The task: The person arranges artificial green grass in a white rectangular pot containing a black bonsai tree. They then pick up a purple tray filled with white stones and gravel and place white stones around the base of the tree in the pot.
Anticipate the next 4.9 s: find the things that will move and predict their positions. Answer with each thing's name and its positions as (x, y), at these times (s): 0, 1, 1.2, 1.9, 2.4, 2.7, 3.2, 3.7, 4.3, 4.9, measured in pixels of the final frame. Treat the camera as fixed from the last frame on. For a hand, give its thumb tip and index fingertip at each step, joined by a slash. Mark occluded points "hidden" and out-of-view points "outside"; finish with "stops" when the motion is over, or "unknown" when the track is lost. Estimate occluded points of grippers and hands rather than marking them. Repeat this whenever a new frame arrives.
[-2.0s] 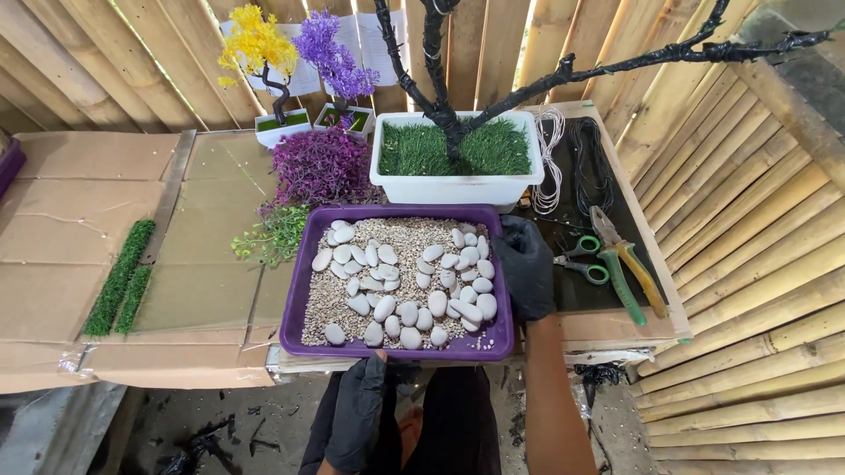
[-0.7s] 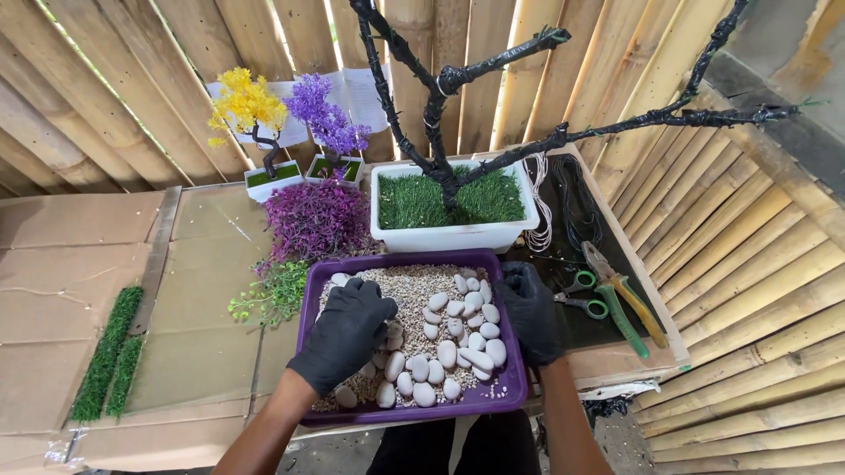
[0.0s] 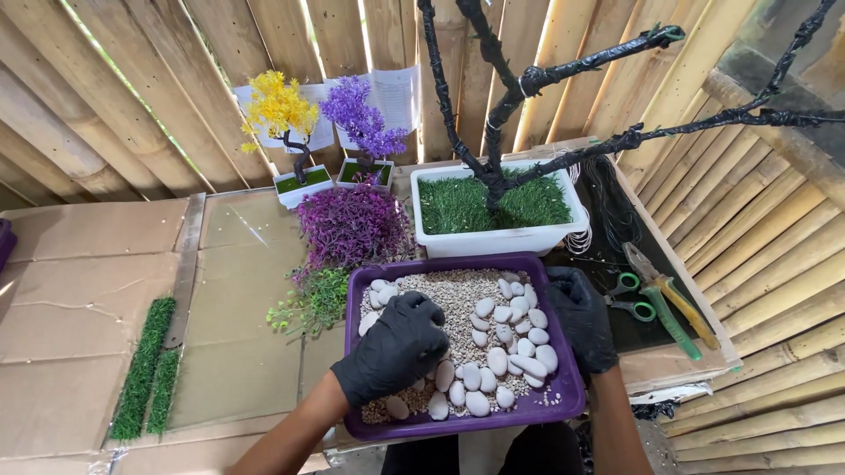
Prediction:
small white oval stone: (485, 307) (485, 307) (484, 306) (574, 209) hidden hidden hidden hidden hidden hidden
left hand: (439, 346)/(436, 349) (427, 322)/(419, 319) (423, 315)/(413, 321) (430, 326)/(413, 327) (428, 326)/(414, 325) (429, 324)/(414, 324) (429, 325)/(414, 324) (409, 302)/(409, 308) (410, 305)/(413, 304) (419, 317)/(417, 311)
right hand: (546, 285)/(545, 271) (548, 271)/(554, 257) (500, 311)/(486, 290) (558, 220)/(563, 201) (548, 169)/(533, 167) (550, 165)/(538, 170) (550, 166)/(539, 162) (522, 252)/(523, 249) (444, 324)/(447, 306) (434, 317)/(436, 309)

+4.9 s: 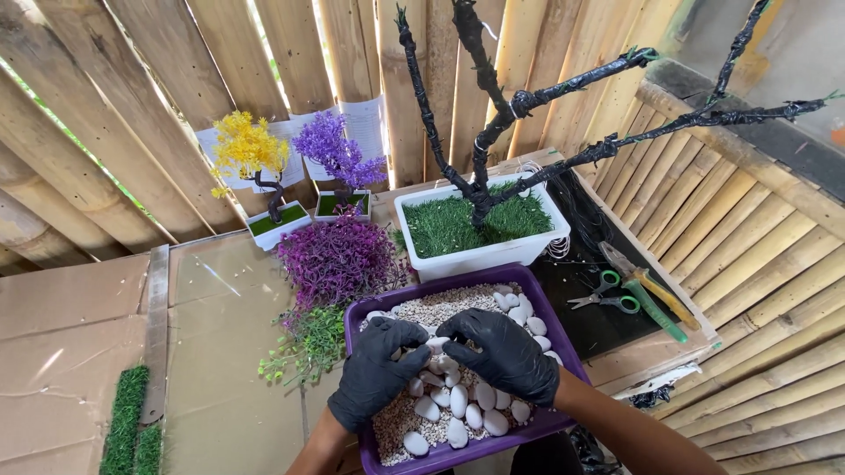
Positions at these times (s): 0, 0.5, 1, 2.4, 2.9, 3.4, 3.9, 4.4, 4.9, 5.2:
flat white oval stone: (437, 343) (545, 228) (528, 199) stops
right hand: (444, 344)/(443, 335) (552, 226)/(553, 224) (529, 195)/(537, 193) (509, 300)/(493, 283) (536, 190)/(536, 182) (534, 196)/(528, 200) (528, 192)/(527, 191) (536, 179)/(528, 176) (528, 182)/(520, 178) (529, 187)/(522, 190)

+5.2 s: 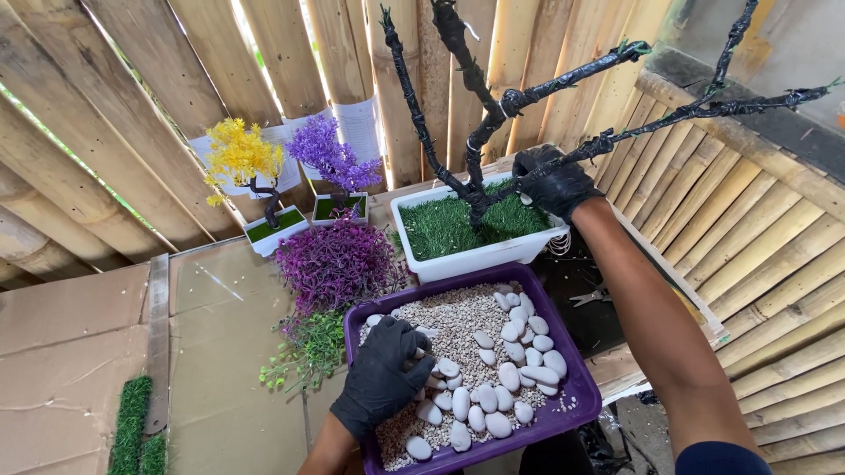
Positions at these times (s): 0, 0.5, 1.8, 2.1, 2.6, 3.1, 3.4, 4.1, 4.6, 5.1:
white oval stone: hidden hidden hidden hidden hidden hidden hidden (410, 352) (402, 232) (408, 210)
left hand: (429, 356)/(423, 355) (430, 358)/(421, 356) (430, 359)/(423, 356) (417, 360)/(424, 358) (419, 367)/(423, 366) (412, 364)/(424, 357) (420, 366)/(417, 362) (416, 350)/(416, 347) (402, 230)/(397, 223) (408, 201)/(403, 198)
right hand: (525, 184)/(519, 187) (525, 171)/(517, 179) (528, 196)/(529, 180) (532, 195)/(549, 194) (505, 306)/(497, 291) (507, 317)/(505, 309) (504, 315)/(499, 300) stops

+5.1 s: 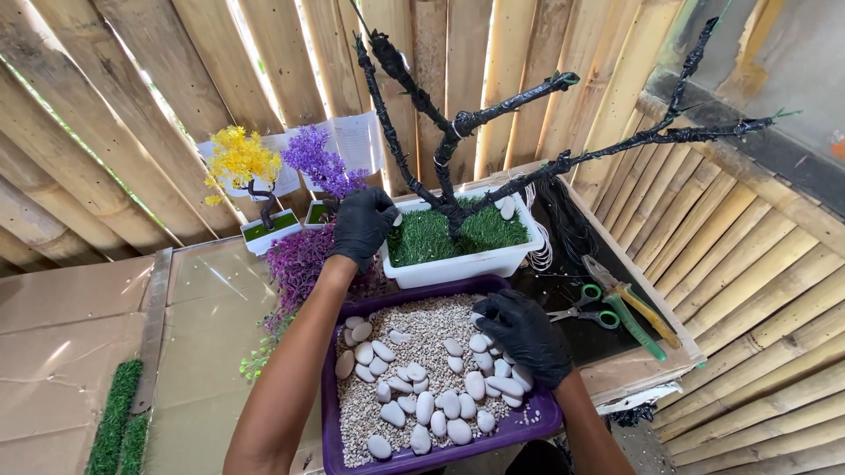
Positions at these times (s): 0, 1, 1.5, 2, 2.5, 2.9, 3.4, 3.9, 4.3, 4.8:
left hand: (395, 211)/(391, 207) (399, 217)/(385, 199) (391, 213)/(385, 204) (392, 215)/(383, 193) (379, 272)/(365, 281) (361, 339)/(355, 331) (376, 339)/(374, 327) (391, 367)/(390, 354) (392, 373)/(389, 365) (384, 367)/(388, 370)
right hand: (473, 322)/(473, 310) (473, 322)/(476, 309) (476, 322)/(477, 310) (476, 323)/(477, 310) (476, 322)/(475, 309) (474, 324)/(473, 311) (478, 323)/(474, 312) (479, 324)/(477, 317) (485, 343)/(483, 340) (486, 382)/(493, 354)

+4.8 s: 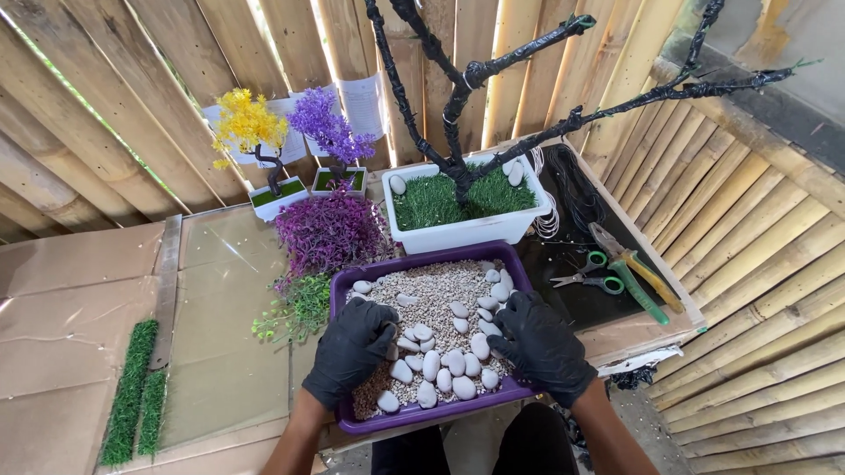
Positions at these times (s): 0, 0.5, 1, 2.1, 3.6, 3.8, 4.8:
white oblong stone: hidden (532, 296) (537, 171) (520, 188) stops
right hand: (488, 340)/(495, 314) (534, 304)/(529, 286) (539, 177)/(535, 165) (526, 176)/(523, 168) (535, 195)/(532, 193) (522, 189)/(523, 193) (522, 206)/(535, 192)

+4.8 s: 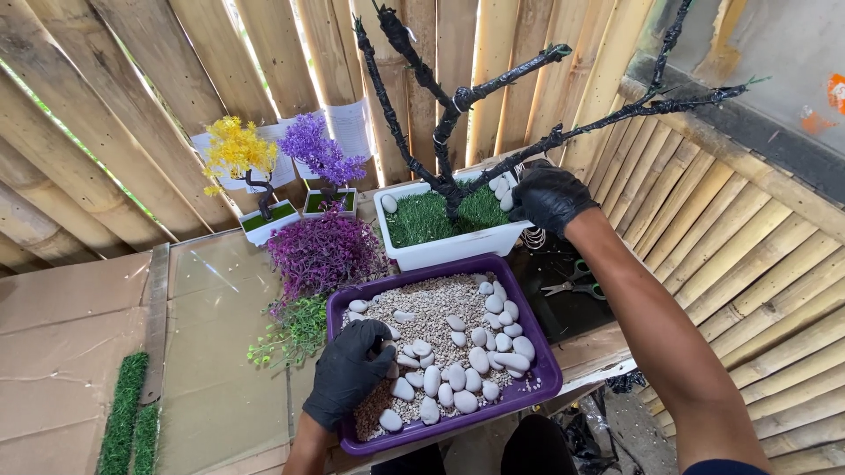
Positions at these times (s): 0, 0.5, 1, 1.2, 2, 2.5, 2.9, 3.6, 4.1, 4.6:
right hand: (509, 220)/(521, 207) (509, 216)/(502, 213) (498, 222)/(497, 214) (512, 220)/(507, 219) (513, 211)/(516, 206) (506, 213)/(503, 219) (518, 211)/(510, 217) (510, 204)/(506, 205) (509, 209)/(518, 197) (503, 335)/(500, 323)

